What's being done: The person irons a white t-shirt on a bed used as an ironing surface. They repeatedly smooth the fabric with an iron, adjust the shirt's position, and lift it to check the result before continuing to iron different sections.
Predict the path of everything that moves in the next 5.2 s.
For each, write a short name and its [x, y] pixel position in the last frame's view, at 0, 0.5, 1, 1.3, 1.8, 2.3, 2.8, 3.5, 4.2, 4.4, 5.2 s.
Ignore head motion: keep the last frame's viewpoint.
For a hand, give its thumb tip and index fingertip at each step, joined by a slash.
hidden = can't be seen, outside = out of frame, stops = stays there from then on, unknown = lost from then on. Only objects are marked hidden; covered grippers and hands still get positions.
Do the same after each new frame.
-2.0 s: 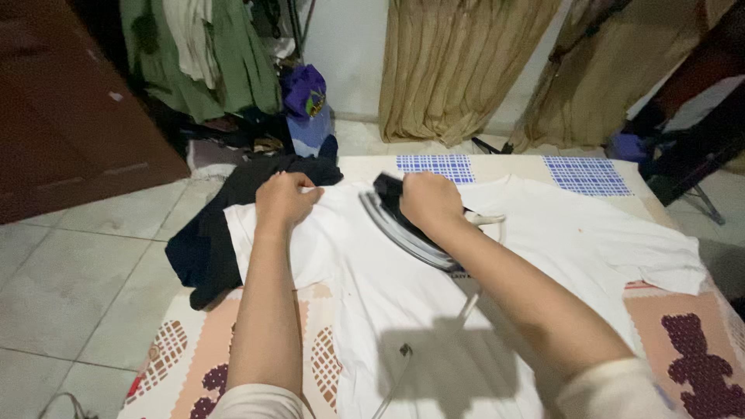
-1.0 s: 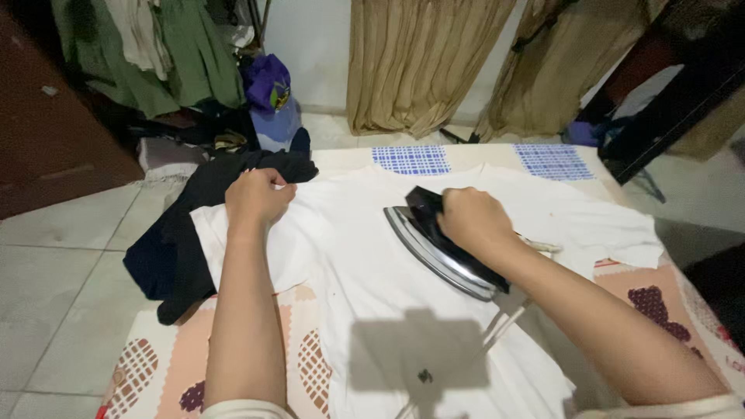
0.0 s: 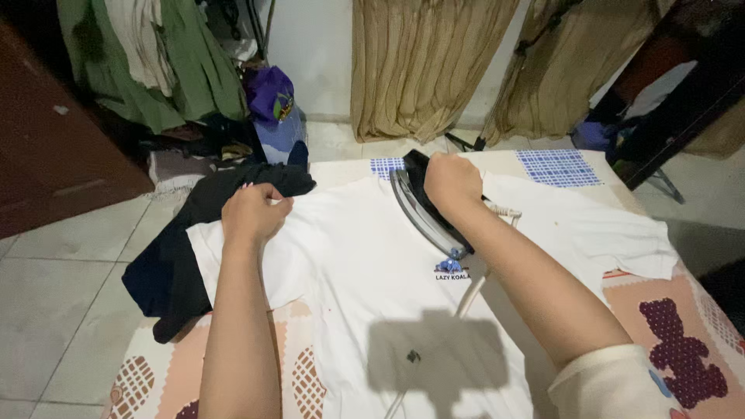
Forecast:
black and silver clothes iron: [431, 209] [430, 203] [454, 217] [452, 211] [460, 207] [435, 207] [418, 208] [382, 217] [280, 229] [258, 235] [293, 254]
white t-shirt with koala logo: [431, 312] [427, 308] [429, 316] [424, 309] [424, 308] [425, 312] [428, 310] [436, 309] [436, 309] [446, 301] [469, 291]
left hand: [291, 204]/[279, 205] [292, 202]/[279, 203] [291, 206]/[278, 207] [290, 203]/[277, 205] [291, 202]/[281, 205] [292, 203]/[279, 205] [292, 200]/[281, 202] [341, 171]/[331, 179] [274, 188]/[256, 179] [247, 194]/[228, 183] [295, 215]/[277, 209]
right hand: [442, 174]/[442, 173] [442, 174]/[445, 171] [467, 184]/[466, 184] [452, 173]/[461, 171] [448, 165]/[463, 175] [414, 164]/[435, 178] [393, 170]/[415, 179] [367, 162]/[375, 186] [357, 113]/[368, 125] [352, 191]/[351, 161] [476, 126]/[466, 132]

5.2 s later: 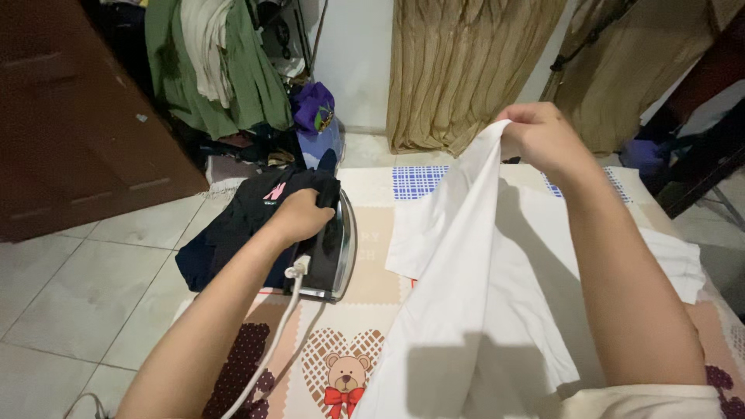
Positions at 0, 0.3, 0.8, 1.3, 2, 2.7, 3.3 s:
black and silver clothes iron: [326, 244] [333, 247] [330, 251] [345, 265] stops
white t-shirt with koala logo: [489, 291] [484, 285] [487, 296] [486, 297] [442, 263] [599, 251] [473, 214]
left hand: [330, 211]/[316, 205] [350, 215]/[336, 213] [343, 219]/[322, 206] [457, 154]/[445, 153] [390, 63]/[392, 70] outside outside
right hand: [503, 132]/[493, 138] [507, 128]/[497, 135] [505, 152]/[489, 151] [479, 150]/[471, 120] [501, 208]/[487, 189] outside outside

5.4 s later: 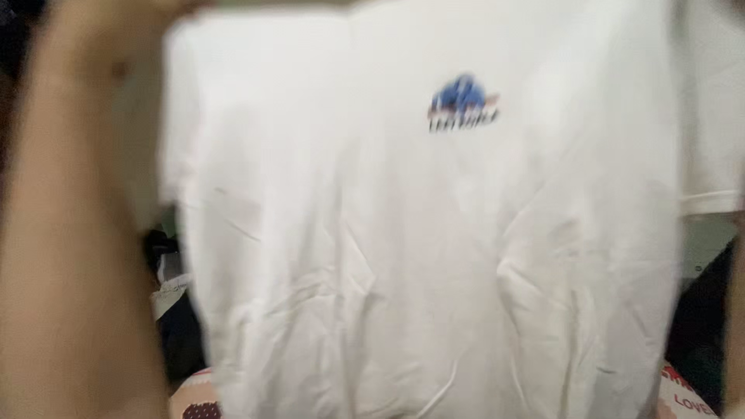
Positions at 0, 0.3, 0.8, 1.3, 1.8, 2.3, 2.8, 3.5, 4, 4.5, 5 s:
white t-shirt with koala logo: [431, 221] [426, 272] [410, 259] [428, 291] [428, 295] [430, 298] [416, 299] [419, 300] [394, 294] stops
left hand: [235, 60]/[224, 51] [274, 140]/[264, 124] [292, 128]/[282, 119] [368, 206]/[368, 197] outside/[315, 381] outside [390, 233]/[387, 222] [481, 291]/[478, 256] [450, 262]/[442, 249] [383, 242]/[357, 225] [386, 246]/[358, 226]
right hand: [629, 0]/outside [541, 104]/[550, 95] [507, 115]/[512, 111] [471, 193]/[465, 172] [543, 302]/[563, 293] [576, 321]/[587, 313] [462, 219]/[468, 212] [520, 212]/[528, 210] [421, 192]/[420, 187] [395, 214]/[399, 200] [248, 261]/[276, 213]

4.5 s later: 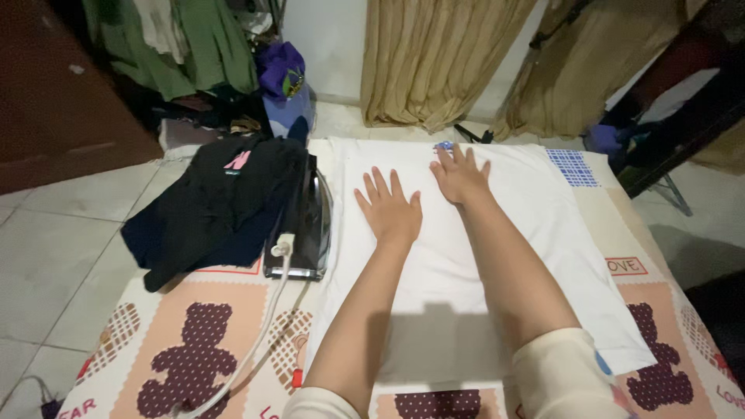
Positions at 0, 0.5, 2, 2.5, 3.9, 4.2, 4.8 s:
black and silver clothes iron: [303, 223] [299, 228] [412, 217] [404, 213] [371, 213] [371, 219] [364, 218]
white t-shirt with koala logo: [448, 262] [448, 262] [462, 268] [461, 261] [468, 251] stops
left hand: [417, 194]/[390, 171] [419, 198]/[391, 172] [328, 168]/[338, 159] [335, 160]/[335, 148] [308, 143]/[306, 133] [332, 163]/[317, 168] [333, 175]/[321, 181]
right hand: [432, 165]/[438, 150] [272, 193]/[306, 145] [409, 180]/[413, 154] [396, 174]/[402, 153] [367, 169]/[374, 147] [367, 173]/[376, 151] [365, 172]/[376, 155]

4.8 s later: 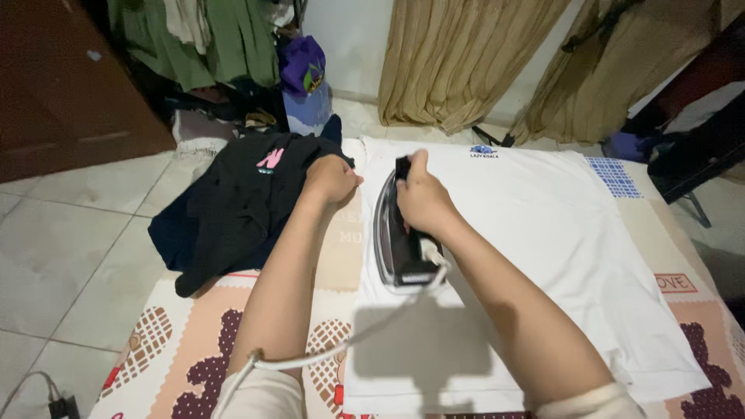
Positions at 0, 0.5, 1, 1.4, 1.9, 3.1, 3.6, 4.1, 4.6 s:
black and silver clothes iron: [405, 233] [395, 233] [392, 227] [390, 227] [393, 237] [390, 222] [383, 225] [387, 235] [370, 212]
left hand: [360, 179]/[347, 185] [361, 179]/[348, 186] [363, 178]/[352, 179] [362, 178]/[352, 181] [361, 177]/[350, 182] [359, 172]/[348, 174] [314, 255]/[308, 237] [399, 181]/[353, 171] [380, 175]/[358, 153]
right hand: [401, 181]/[412, 163] [393, 185]/[404, 167] [389, 177]/[404, 162] [393, 177]/[404, 161] [392, 187]/[405, 160] [387, 173]/[404, 158] [376, 175]/[392, 155] [427, 147]/[426, 148] [434, 197]/[435, 169]

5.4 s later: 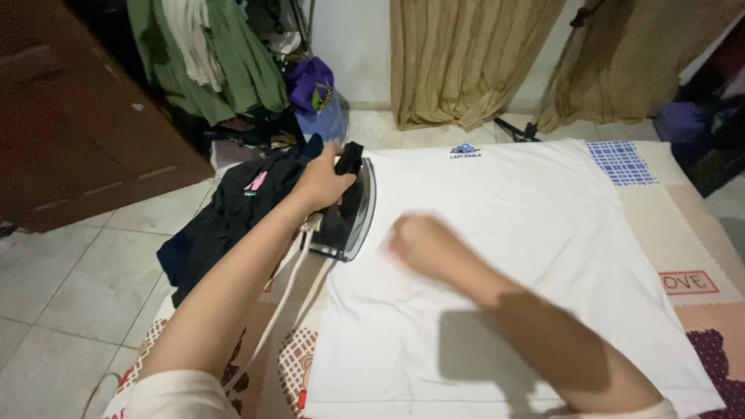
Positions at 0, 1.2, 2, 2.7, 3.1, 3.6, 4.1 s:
black and silver clothes iron: [343, 209] [330, 273] [348, 218] [362, 215] [365, 230] [383, 232] [379, 215]
left hand: [351, 177]/[341, 152] [337, 237]/[321, 206] [353, 185]/[338, 163] [369, 183]/[355, 162] [376, 200]/[363, 175] [391, 199]/[376, 176] [392, 190]/[390, 163]
right hand: [392, 244]/[399, 245] [333, 417]/[329, 402] [402, 178]/[392, 161] [424, 171]/[426, 150] [433, 169]/[436, 148] [429, 169]/[434, 148] [449, 165]/[452, 145]

